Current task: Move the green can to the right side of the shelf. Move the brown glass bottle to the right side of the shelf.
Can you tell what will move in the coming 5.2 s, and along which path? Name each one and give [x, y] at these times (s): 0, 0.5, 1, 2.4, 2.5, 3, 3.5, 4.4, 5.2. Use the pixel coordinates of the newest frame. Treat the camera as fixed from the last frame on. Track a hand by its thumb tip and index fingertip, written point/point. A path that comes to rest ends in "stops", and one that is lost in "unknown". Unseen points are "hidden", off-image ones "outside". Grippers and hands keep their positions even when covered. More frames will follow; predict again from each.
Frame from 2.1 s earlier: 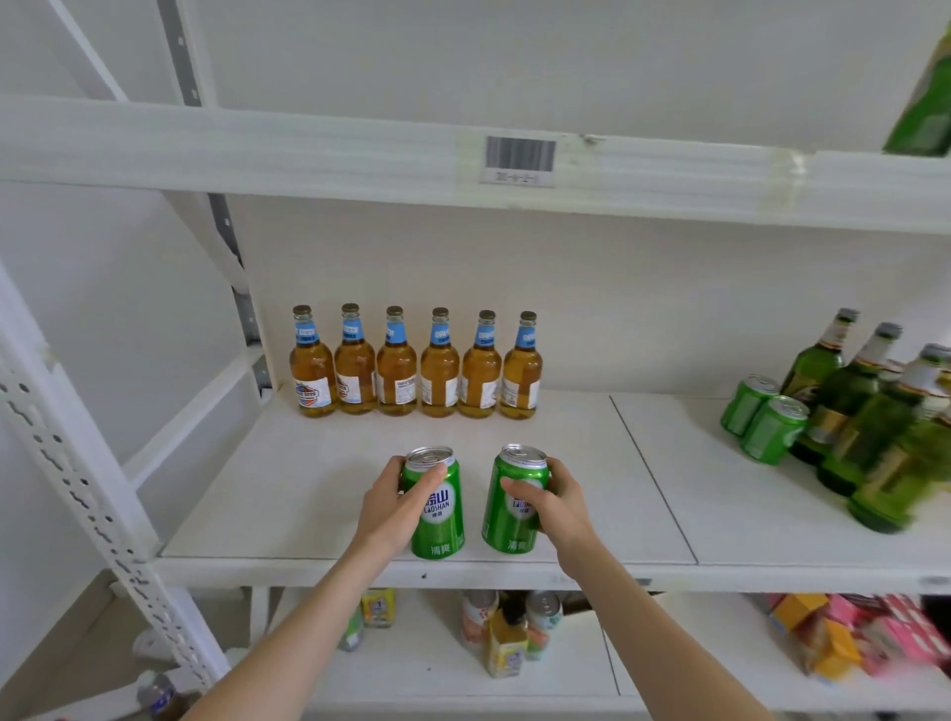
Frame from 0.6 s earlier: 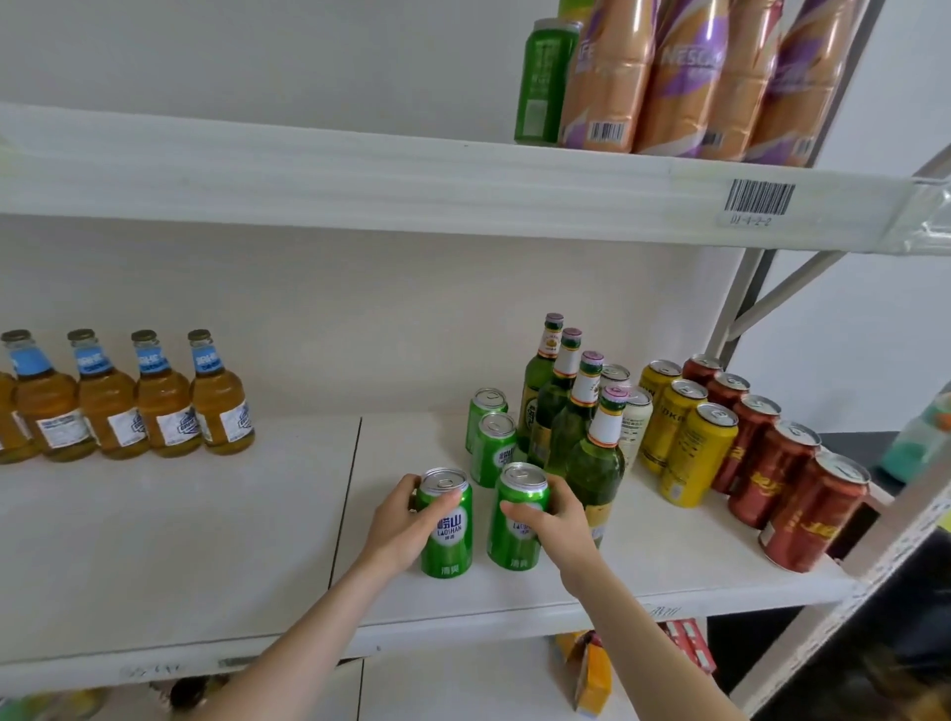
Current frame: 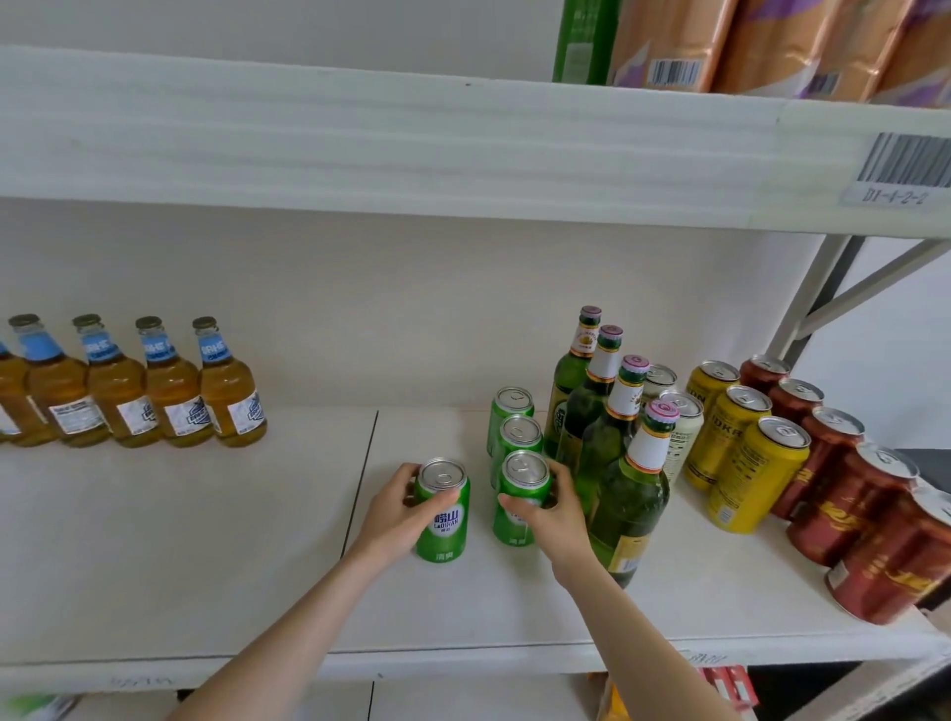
green beer can: [441, 510] [438, 510] [449, 537] [533, 538] [532, 538] [539, 533] stops
left hand: [457, 495]/[442, 481] [450, 499]/[440, 479] [461, 533]/[450, 504] [549, 542]/[530, 525] [545, 542]/[529, 526] [489, 548]/[475, 534] [356, 637]/[348, 572] [13, 703]/[36, 617] [126, 419]/[125, 368]
right hand: [497, 501]/[531, 462] [500, 496]/[541, 459] [493, 589]/[533, 532] [518, 578]/[539, 532] [518, 579]/[540, 532] [539, 612]/[576, 566] [460, 668]/[497, 592] [111, 673]/[173, 585] [190, 419]/[228, 373]

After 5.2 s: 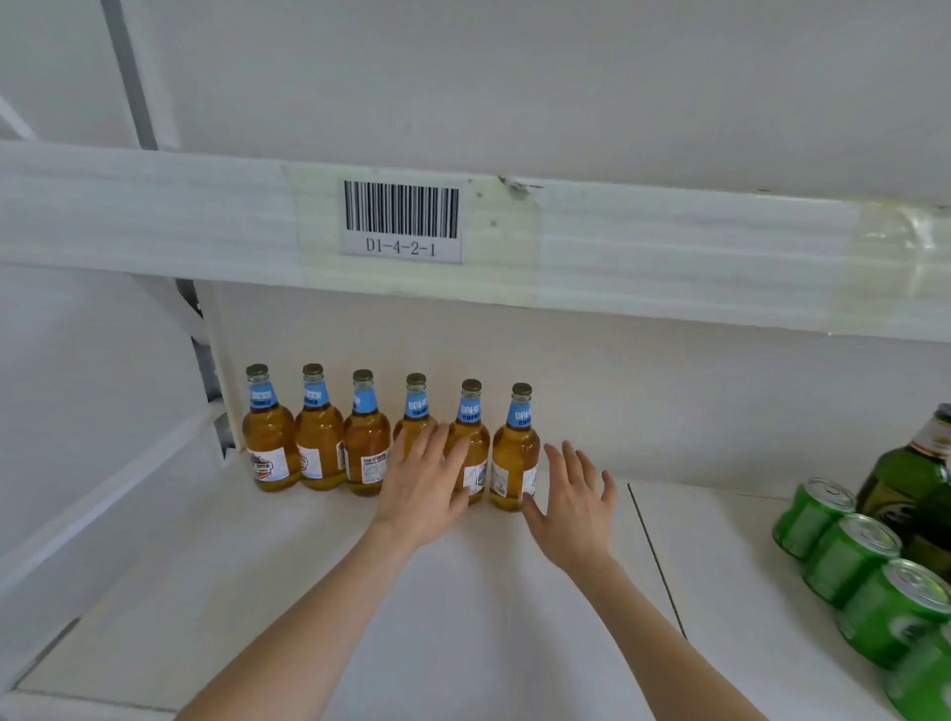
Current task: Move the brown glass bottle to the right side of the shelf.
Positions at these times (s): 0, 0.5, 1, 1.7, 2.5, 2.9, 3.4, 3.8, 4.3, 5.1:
brown glass bottle with blue neck label: [514, 453] [513, 455] [527, 469] [555, 534] [680, 656] outside outside [841, 607] [785, 517] [744, 488]
brown glass bottle with blue neck label: [468, 447] [466, 448] [468, 461] [469, 517] [553, 632] outside [785, 710] [740, 579] [712, 510] [689, 482]
left hand: [467, 483]/[463, 431] [486, 431]/[464, 384] [483, 427]/[473, 417] [486, 471]/[476, 461] [569, 561]/[552, 554] [717, 679]/[683, 644] [814, 633]/[778, 605] [767, 524]/[738, 508] [730, 465]/[707, 451] [706, 446]/[685, 432]
right hand: [523, 489]/[551, 444] [503, 431]/[524, 412] [524, 438]/[535, 429] [568, 480]/[573, 478] [699, 584]/[698, 587] outside [946, 679]/[950, 676] [852, 543]/[852, 536] [787, 466]/[798, 457] [740, 451]/[745, 441]

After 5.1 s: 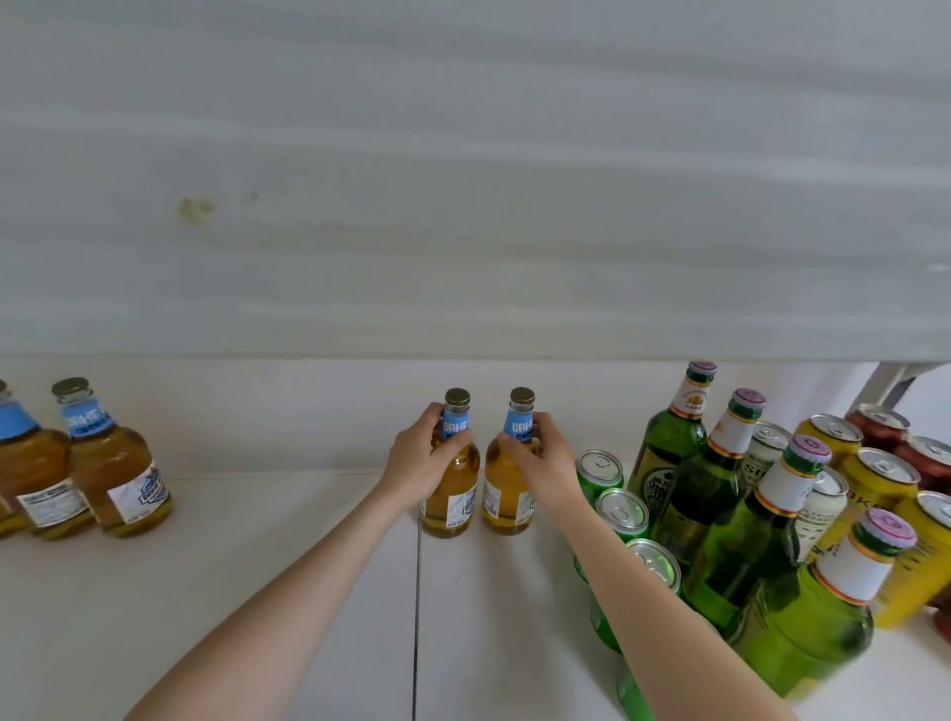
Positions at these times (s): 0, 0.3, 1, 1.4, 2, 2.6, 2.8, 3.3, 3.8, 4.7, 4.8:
left hand: [468, 428]/[455, 412] [460, 448]/[445, 427] [456, 493]/[433, 466] [460, 490]/[436, 466] [430, 525]/[414, 494] [390, 656]/[379, 608] [382, 669]/[373, 606] outside outside outside outside
right hand: [504, 430]/[517, 416] [511, 460]/[542, 443] [500, 491]/[532, 459] [505, 490]/[538, 458] [503, 525]/[541, 496] [484, 652]/[520, 586] [475, 685]/[515, 616] outside outside outside/[75, 581] [1, 622]/[94, 545]

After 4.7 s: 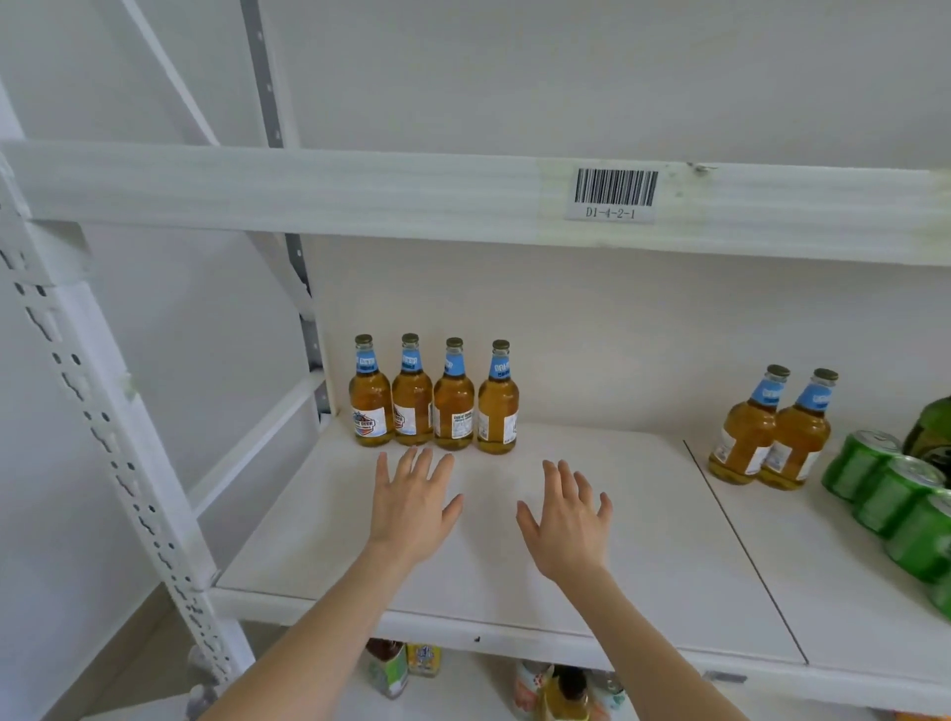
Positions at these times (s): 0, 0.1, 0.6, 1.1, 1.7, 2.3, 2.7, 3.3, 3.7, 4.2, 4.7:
brown glass bottle with blue neck label: [498, 404] [498, 404] [498, 404] [496, 408] [510, 420] [514, 456] [535, 477] [675, 616] [806, 636] [916, 561] [907, 498]
brown glass bottle with blue neck label: [453, 401] [453, 401] [453, 401] [457, 404] [459, 412] [448, 439] [453, 464] [550, 596] [693, 608] [829, 543] [853, 493]
left hand: [463, 489]/[447, 448] [461, 467]/[446, 429] [463, 392]/[442, 363] [467, 376]/[455, 377] [473, 386]/[462, 384] [451, 406]/[439, 394] [456, 426]/[443, 416] [551, 523]/[530, 515] [690, 538]/[665, 520] [816, 495]/[788, 481] [821, 458]/[795, 448]
right hand: [521, 497]/[549, 461] [518, 476]/[545, 443] [495, 410]/[521, 383] [479, 407]/[504, 387] [492, 428]/[518, 399] [501, 459]/[522, 436] [519, 477]/[541, 454] [642, 600]/[672, 557] [764, 613]/[798, 571] [864, 547]/[897, 517] [851, 497]/[876, 467]

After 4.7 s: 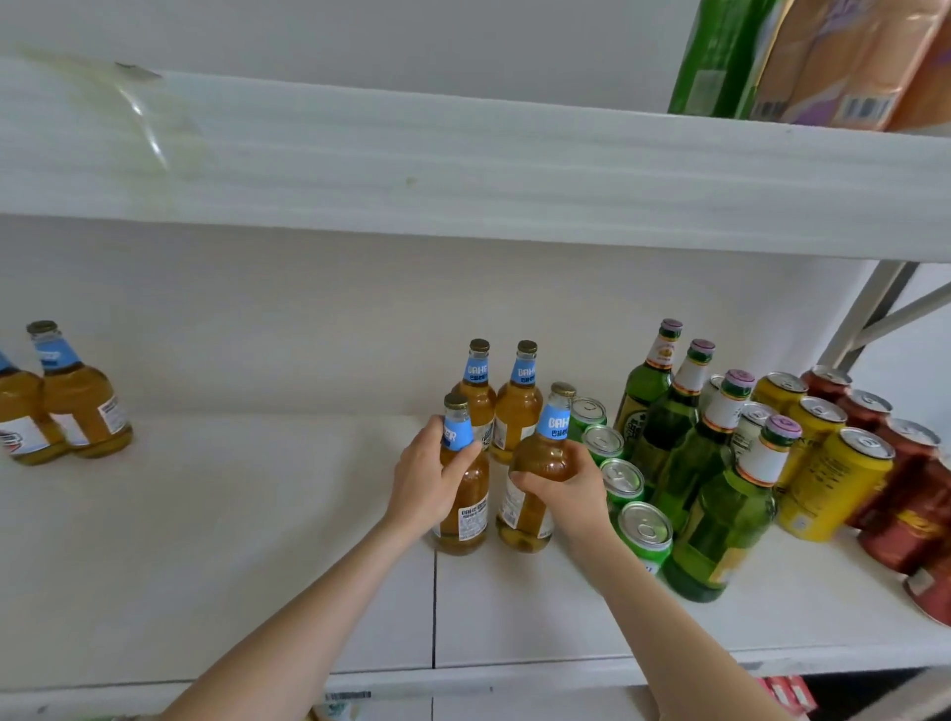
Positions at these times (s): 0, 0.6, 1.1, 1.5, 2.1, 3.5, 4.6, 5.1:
brown glass bottle with blue neck label: [536, 477] [530, 446] stops
brown glass bottle with blue neck label: [461, 483] [471, 447] stops
left hand: [478, 440]/[460, 430] [488, 420]/[472, 399] [486, 431]/[471, 408] [470, 495]/[447, 461] [475, 489]/[458, 456] [361, 651]/[352, 592] outside outside
right hand: [509, 478]/[549, 441] [502, 457]/[537, 419] [504, 477]/[542, 431] [511, 481]/[542, 446] [511, 477]/[541, 446] [447, 642]/[477, 571] outside/[96, 650] [9, 581]/[74, 505]

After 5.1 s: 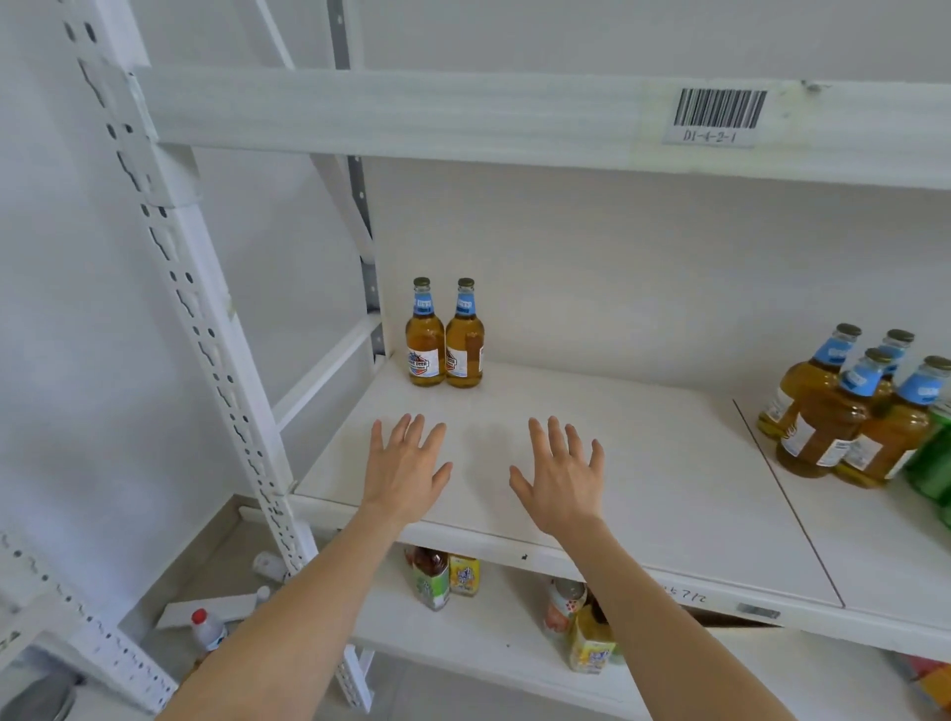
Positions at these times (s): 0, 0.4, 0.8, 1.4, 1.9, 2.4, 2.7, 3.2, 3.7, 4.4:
brown glass bottle with blue neck label: [464, 340] [464, 340] [464, 340] [466, 342] [473, 361] [504, 387] [542, 400] [630, 451] [744, 544] outside
brown glass bottle with blue neck label: [425, 339] [425, 339] [425, 339] [426, 340] [420, 354] [433, 383] [467, 395] [545, 450] [632, 525] outside
left hand: [450, 458]/[439, 420] [418, 387]/[409, 356] [417, 350]/[403, 322] [439, 321]/[434, 316] [432, 332]/[427, 331] [440, 345]/[436, 347] [474, 353]/[470, 354] [553, 402]/[546, 401] [647, 466]/[639, 462] outside
right hand: [512, 462]/[536, 417] [485, 392]/[508, 357] [466, 352]/[493, 325] [448, 347]/[474, 328] [456, 361]/[481, 344] [493, 377]/[513, 369] [531, 389]/[550, 381] [618, 439]/[638, 426] [732, 530]/[753, 508] outside

